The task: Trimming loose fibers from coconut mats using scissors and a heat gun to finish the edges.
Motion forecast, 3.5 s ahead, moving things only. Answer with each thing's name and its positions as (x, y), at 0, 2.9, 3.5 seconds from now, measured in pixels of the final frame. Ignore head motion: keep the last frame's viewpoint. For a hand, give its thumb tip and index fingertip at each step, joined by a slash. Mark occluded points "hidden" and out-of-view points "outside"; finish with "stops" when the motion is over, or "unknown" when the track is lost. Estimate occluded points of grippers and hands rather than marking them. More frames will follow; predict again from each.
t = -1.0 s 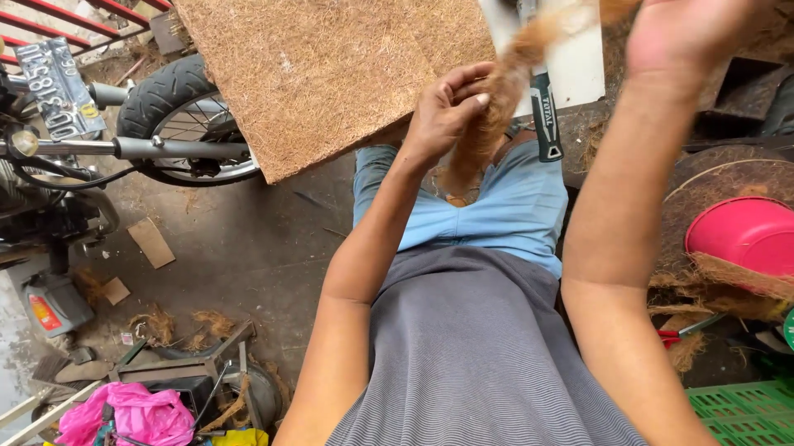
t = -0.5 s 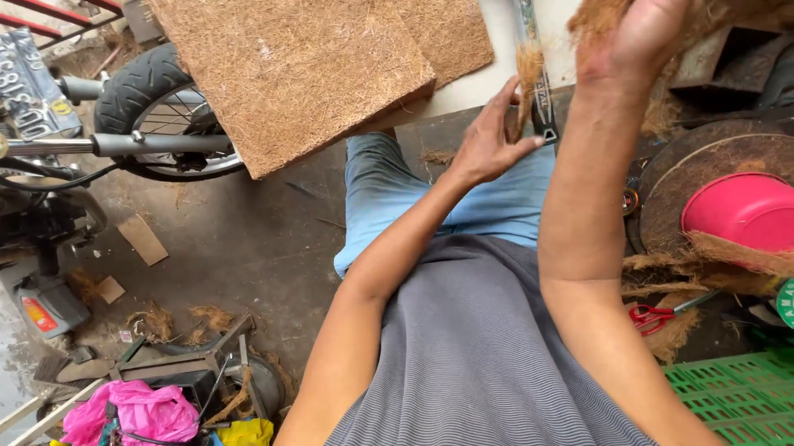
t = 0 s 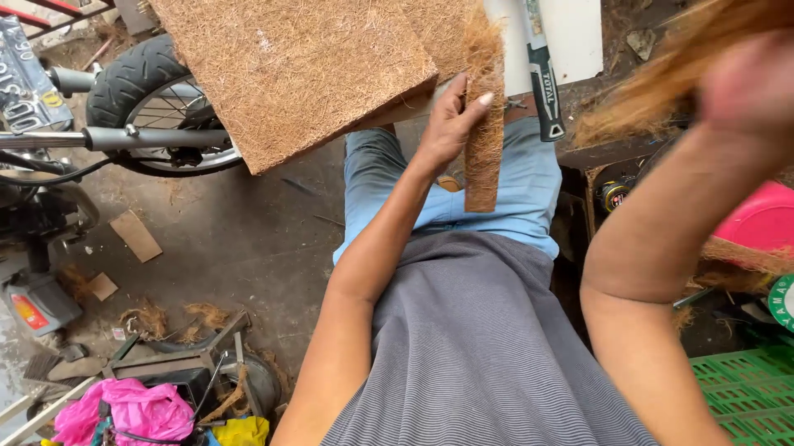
narrow coconut fiber mat strip: (485, 118) (431, 7) outside
left hand: (490, 95)/(475, 71) outside outside
right hand: (774, 24)/(760, 22) outside outside

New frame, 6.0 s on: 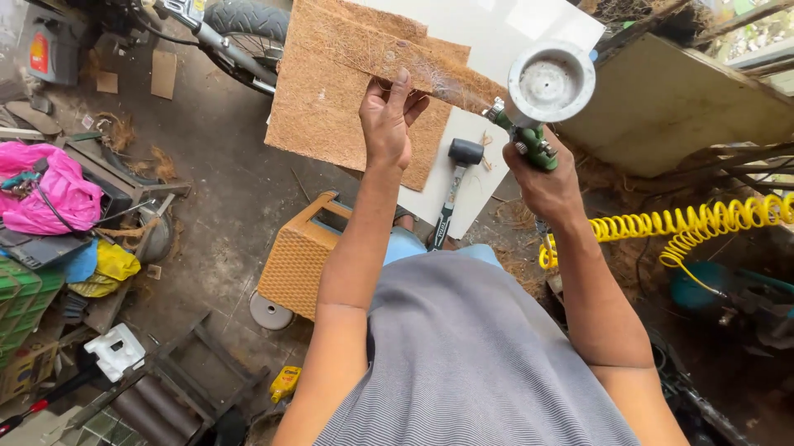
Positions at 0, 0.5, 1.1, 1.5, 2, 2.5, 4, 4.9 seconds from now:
narrow coconut fiber mat strip: (399, 59) (417, 87) (410, 104) (376, 78) (430, 111) (474, 147) (432, 172) (432, 147)
green spray gun with metal cup and yellow coiled hose: (536, 105) (533, 117) (515, 114) (495, 133) (517, 118) (541, 117) (473, 150) (471, 144)
left hand: (402, 73)/(398, 83) (418, 96)/(410, 82) (412, 105)/(407, 88) (391, 91)/(401, 78) (416, 131)/(422, 115) (460, 176)/(443, 167) (450, 146)/(442, 131) (438, 140)/(429, 127)
right hand: (509, 149)/(523, 159) (499, 149)/(507, 144) (488, 161)/(501, 170) (481, 173)/(482, 163) (482, 154)/(493, 136) (499, 147)/(501, 136) (474, 191)/(486, 198) (471, 188)/(485, 197)

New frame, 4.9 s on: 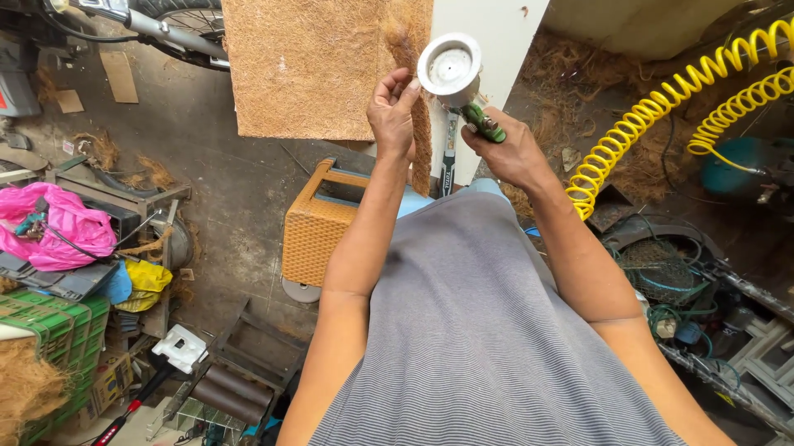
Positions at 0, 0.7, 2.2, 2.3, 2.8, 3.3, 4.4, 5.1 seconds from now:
narrow coconut fiber mat strip: (414, 93) (416, 99) (387, 74) (380, 67) (333, 70) (333, 67) (319, 74) (286, 61)
green spray gun with metal cup and yellow coiled hose: (457, 82) (455, 54) (471, 72) (467, 72) (467, 81) (438, 73) (505, 61) (467, 95)
left hand: (419, 84)/(405, 69) (412, 99)/(402, 69) (387, 78)/(373, 65) (381, 73)/(367, 65) (338, 79)/(338, 61) (345, 81)/(347, 60) (297, 74)/(296, 61) (258, 59)/(274, 32)
right hand: (466, 133)/(484, 139) (465, 108)/(485, 118) (473, 124)/(479, 130) (467, 123)/(481, 129) (465, 135)/(476, 138) (450, 123)/(465, 128) (492, 121)/(505, 131) (471, 145)/(468, 132)

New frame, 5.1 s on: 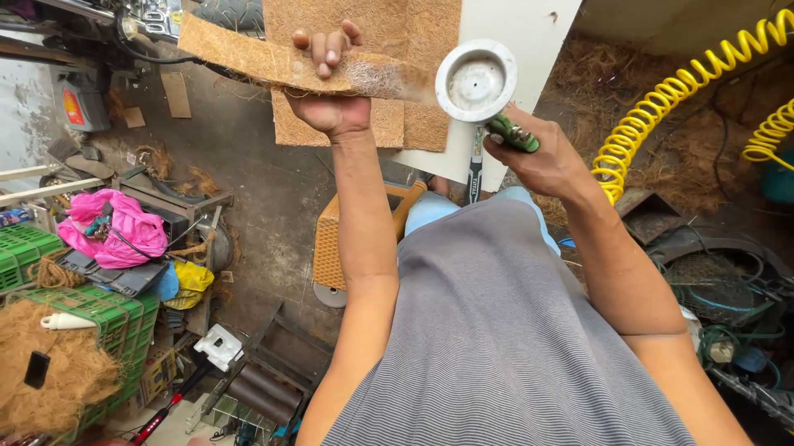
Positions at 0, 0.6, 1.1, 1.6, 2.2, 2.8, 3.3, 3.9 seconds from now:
narrow coconut fiber mat strip: (310, 67) (360, 34) (387, 23) outside (366, 14) (354, 29) (365, 20) (376, 22)
green spray gun with metal cup and yellow coiled hose: (484, 94) (534, 63) (480, 48) (448, 15) (472, 13) (461, 32) (519, 39) (424, 51)
left hand: (285, 65)/(299, 40) (326, 18)/(339, 32) (368, 40)/(382, 32) (393, 40)/(384, 27) (369, 37)/(361, 28) (330, 40)/(331, 53) (329, 42)/(333, 56) (338, 38)/(341, 53)
right hand: (488, 144)/(485, 130) (512, 117)/(513, 121) (474, 113)/(488, 120) (456, 85)/(481, 96) (462, 64)/(475, 76) (453, 99)/(466, 106) (486, 99)/(492, 103) (421, 107)/(439, 119)

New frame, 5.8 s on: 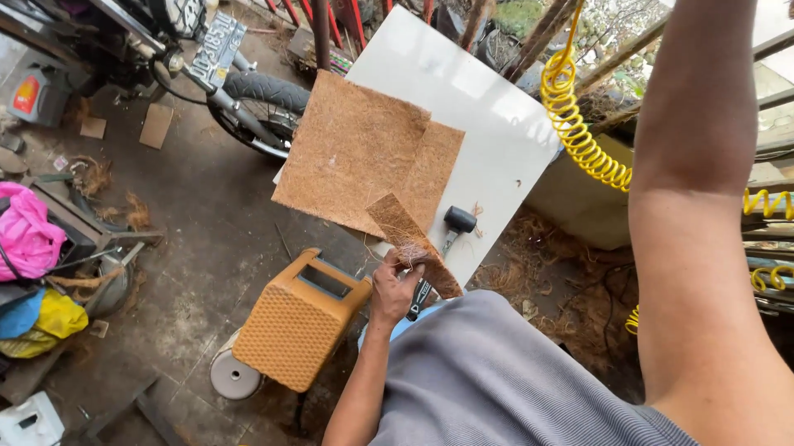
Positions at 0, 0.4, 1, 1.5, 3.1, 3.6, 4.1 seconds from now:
narrow coconut fiber mat strip: (414, 245) (388, 263) (335, 282) (300, 263) (566, 262) (674, 317) (641, 240)
left hand: (422, 271)/(416, 258) (396, 279)/(389, 270) (345, 292)/(333, 278) (277, 336)/(264, 321) (551, 262)/(559, 239) (670, 300)/(667, 278) (641, 231)/(636, 213)

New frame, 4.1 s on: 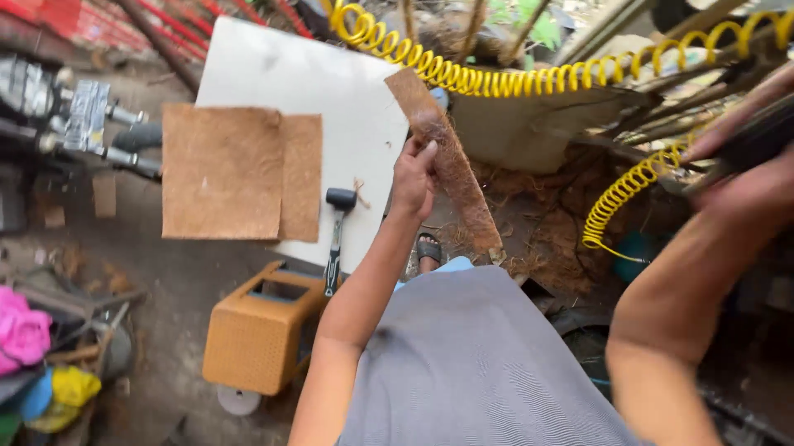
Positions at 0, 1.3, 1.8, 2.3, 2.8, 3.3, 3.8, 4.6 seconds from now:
narrow coconut fiber mat strip: (444, 155) (356, 191) (348, 207) (336, 196) (344, 198) (343, 198) (322, 207) (318, 209)
black hair dryer (heat gun): hidden (389, 176) (394, 184) (389, 185) (376, 181) (371, 199) (384, 209) (395, 225)
left hand: (436, 146)/(434, 130) (344, 177)/(339, 170) (330, 187)/(327, 183) (328, 193)/(320, 189) (335, 196)/(326, 190) (331, 200)/(326, 193) (305, 207)/(307, 199) (288, 213)/(292, 199)

